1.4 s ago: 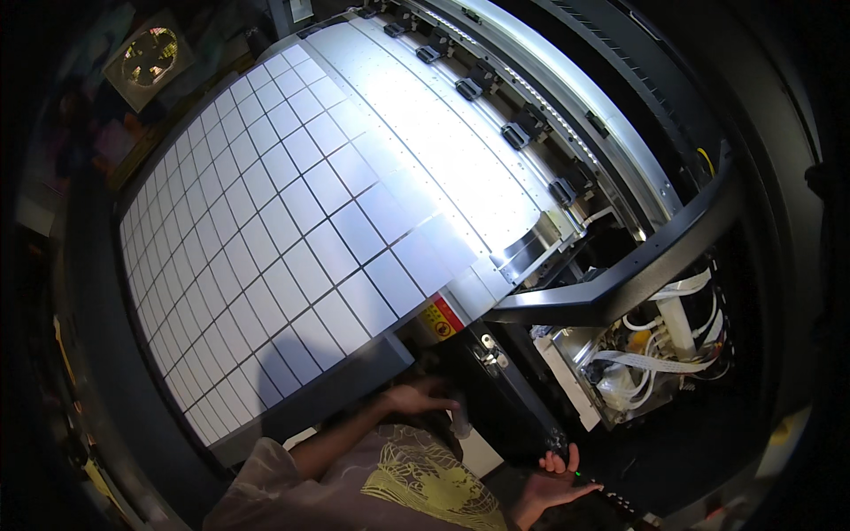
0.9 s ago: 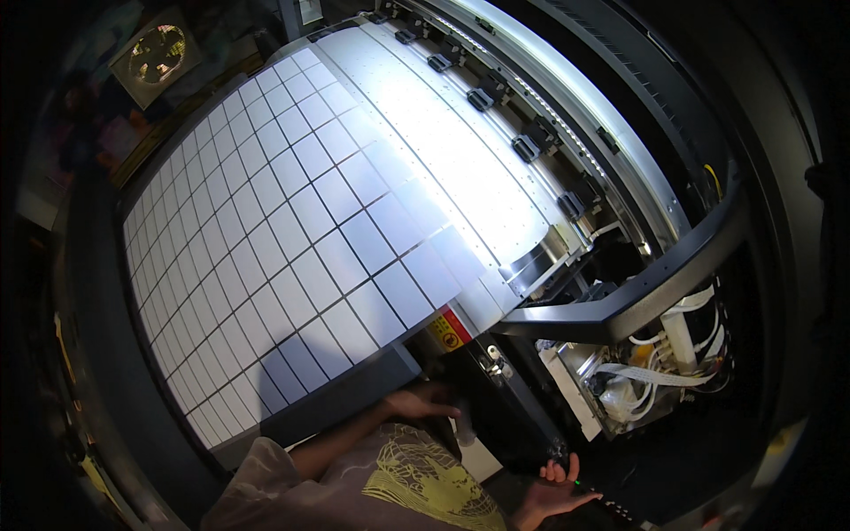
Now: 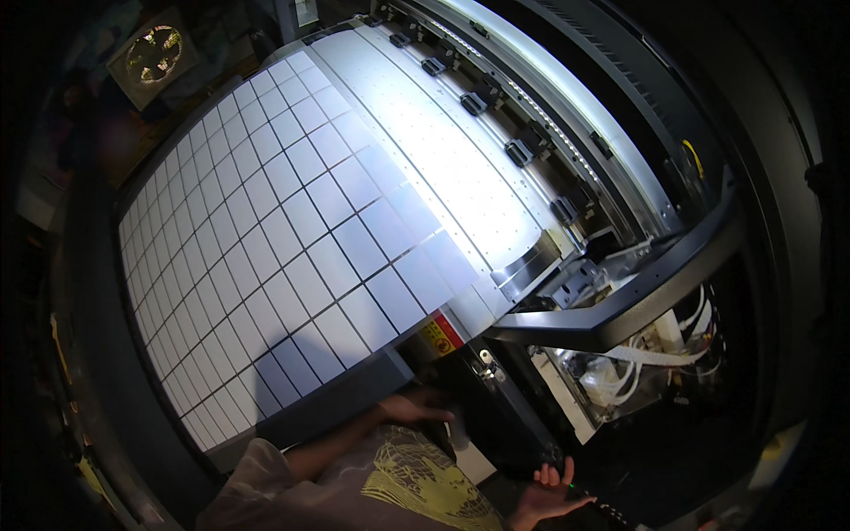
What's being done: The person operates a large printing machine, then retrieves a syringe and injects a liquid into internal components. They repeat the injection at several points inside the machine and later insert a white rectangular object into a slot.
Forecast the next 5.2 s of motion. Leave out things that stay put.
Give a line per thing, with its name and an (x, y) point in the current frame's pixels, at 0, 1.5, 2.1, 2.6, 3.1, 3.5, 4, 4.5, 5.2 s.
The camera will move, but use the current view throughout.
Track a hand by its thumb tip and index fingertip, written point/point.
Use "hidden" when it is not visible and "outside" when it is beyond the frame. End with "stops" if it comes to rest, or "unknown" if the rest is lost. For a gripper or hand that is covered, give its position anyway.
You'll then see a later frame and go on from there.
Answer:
large clear plastic syringe: (456, 427) (447, 423) (447, 420) (444, 419) (444, 420) (444, 419) (448, 424) (511, 441) (599, 400)
left hand: (452, 419)/(454, 402) (440, 415)/(446, 398) (439, 412)/(449, 394) (437, 411)/(444, 391) (437, 412)/(445, 393) (436, 411)/(443, 392) (438, 413)/(442, 402) (503, 438)/(507, 419) (553, 429)/(564, 411)
right hand: (596, 494)/(575, 458) (589, 499)/(565, 458) (586, 499)/(562, 456) (585, 499)/(562, 457) (587, 499)/(562, 457) (586, 499)/(561, 457) (582, 494)/(556, 455) (504, 456)/(531, 435) (606, 420)/(614, 411)

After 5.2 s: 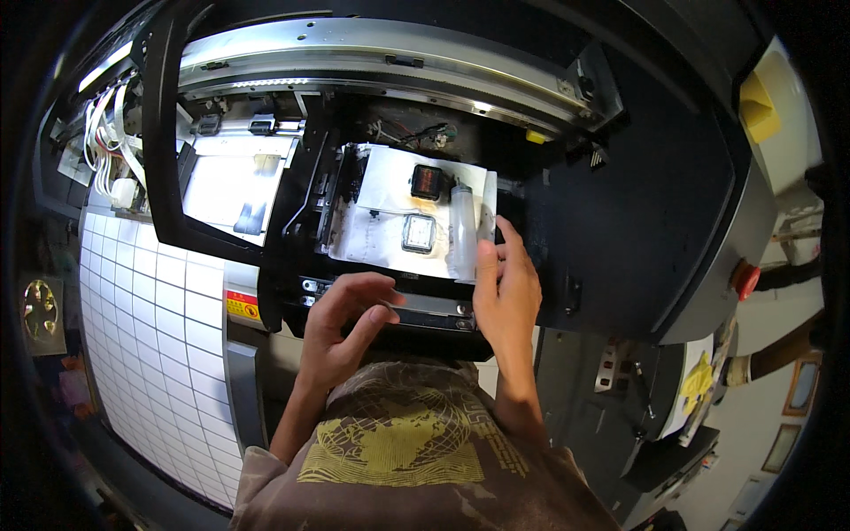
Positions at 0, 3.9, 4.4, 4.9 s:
thin translucent ink tube: hidden hidden (396, 121) (412, 108)
right hand: (486, 247)/(500, 228) (391, 114)/(403, 89) (404, 100)/(416, 72) (425, 102)/(434, 90)

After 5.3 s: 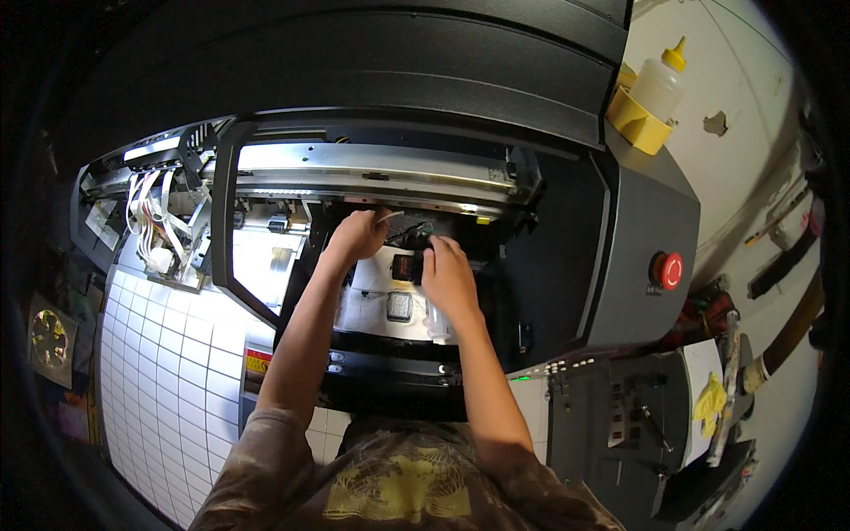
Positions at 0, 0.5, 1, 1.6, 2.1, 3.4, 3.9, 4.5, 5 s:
large clear plastic syringe: (437, 316) (434, 300) (422, 287) (413, 288) (406, 288) (403, 289) (401, 268) (317, 312) (310, 323)
thin translucent ink tube: (390, 216) (396, 233) (404, 248) (399, 248) (399, 248) (373, 238) (362, 228) (310, 269) (316, 270)
left hand: (385, 224)/(388, 217) (388, 227)/(381, 231) (392, 231)/(395, 233) (398, 229)/(400, 232) (399, 234)/(402, 236) (394, 233)/(402, 250) (383, 260)/(389, 254) (305, 339)/(328, 330) (317, 360)/(315, 344)
right hand: (427, 252)/(436, 239) (426, 323)/(451, 292) (432, 313)/(443, 281) (422, 314)/(434, 281) (413, 311)/(427, 277) (418, 308)/(421, 275) (411, 285)/(420, 254) (319, 339)/(317, 297) (324, 366)/(306, 344)

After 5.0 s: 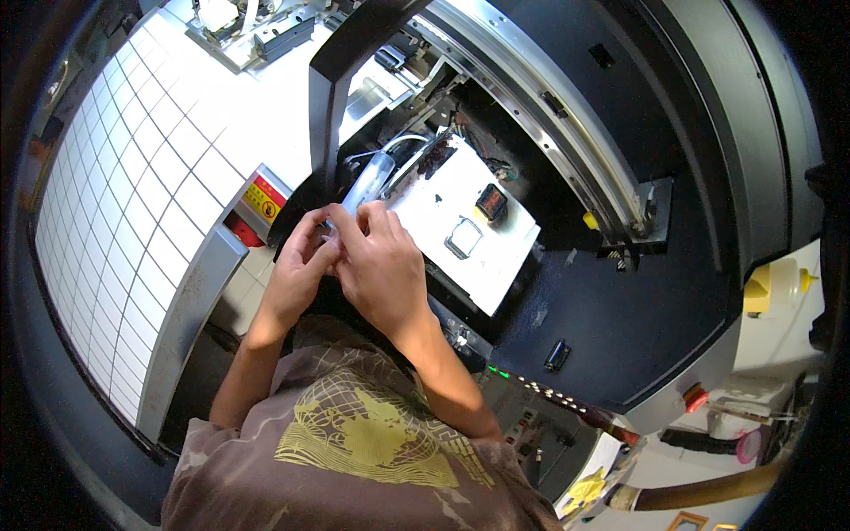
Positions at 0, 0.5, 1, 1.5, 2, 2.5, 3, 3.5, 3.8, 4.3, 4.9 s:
large clear plastic syringe: (363, 191) (356, 215) (358, 211) stops
thin translucent ink tube: (408, 137) (401, 153) (401, 151) hidden hidden hidden hidden hidden hidden (384, 163) (388, 162)
left hand: (336, 236)/(339, 213) (352, 250)/(340, 214) (354, 246)/(349, 212) (354, 240)/(350, 206) (356, 233)/(354, 209) (358, 226)/(357, 207) (357, 232)/(356, 210) (360, 238)/(357, 215) stops
right hand: (341, 249)/(339, 212) (361, 334)/(370, 279) (433, 376)/(446, 345) (495, 403)/(491, 400) (534, 385)/(531, 394) (518, 382)/(507, 389) (449, 341)/(443, 342) (455, 345)/(450, 342) (457, 346)/(449, 343) (460, 348)/(456, 344) (461, 347)/(458, 346)

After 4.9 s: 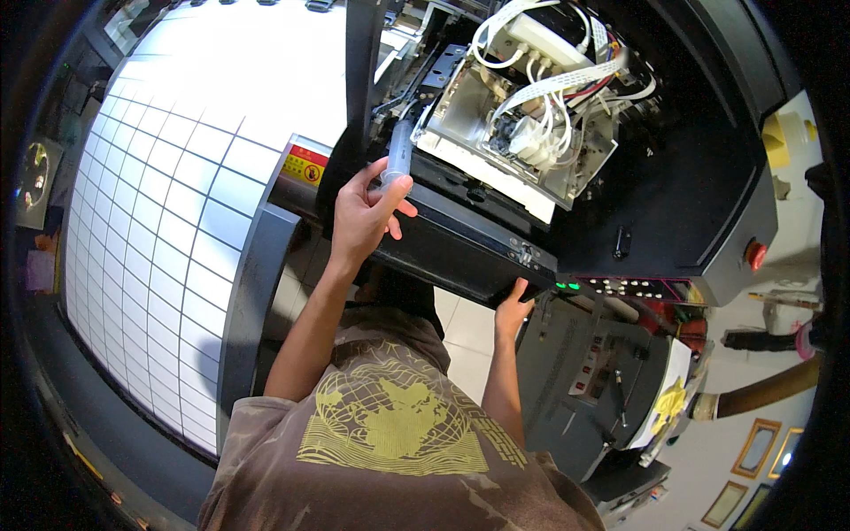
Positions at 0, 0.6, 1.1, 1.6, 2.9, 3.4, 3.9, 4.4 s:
left hand: (408, 180)/(394, 165) (412, 184)/(394, 165) (412, 185)/(393, 166) (410, 187)/(394, 167) (410, 186)/(391, 170) (407, 170)/(400, 174) (376, 161)/(376, 172) (421, 156)/(391, 149)
right hand: (523, 275)/(519, 278) (525, 275)/(523, 275) (524, 277)/(524, 273) (523, 279)/(526, 276) (525, 282)/(529, 279) (465, 262)/(474, 263) (404, 181)/(424, 178) (400, 200)/(419, 184)

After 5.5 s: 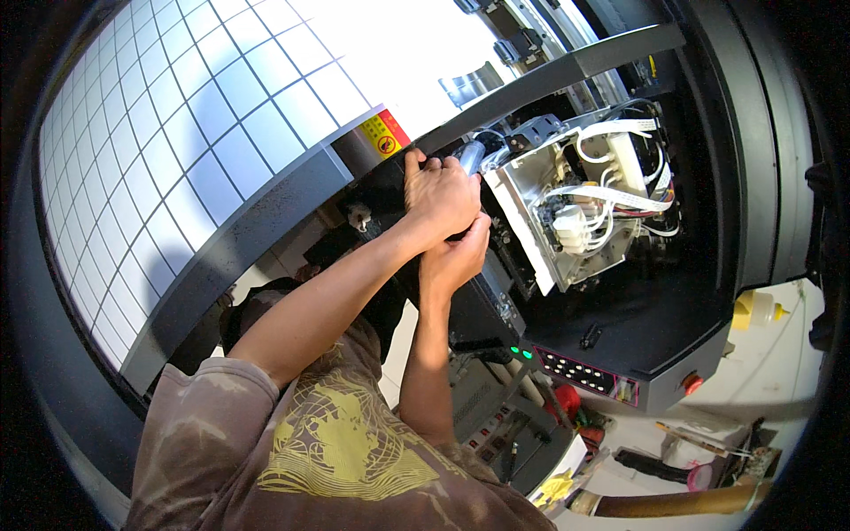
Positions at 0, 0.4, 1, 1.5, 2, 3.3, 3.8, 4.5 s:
right hand: (439, 210)/(462, 216) (438, 212)/(461, 218) (440, 217)/(462, 223) (438, 218)/(461, 226) (438, 221)/(459, 231) (436, 223)/(458, 235) (436, 220)/(460, 230) (435, 222)/(471, 219)

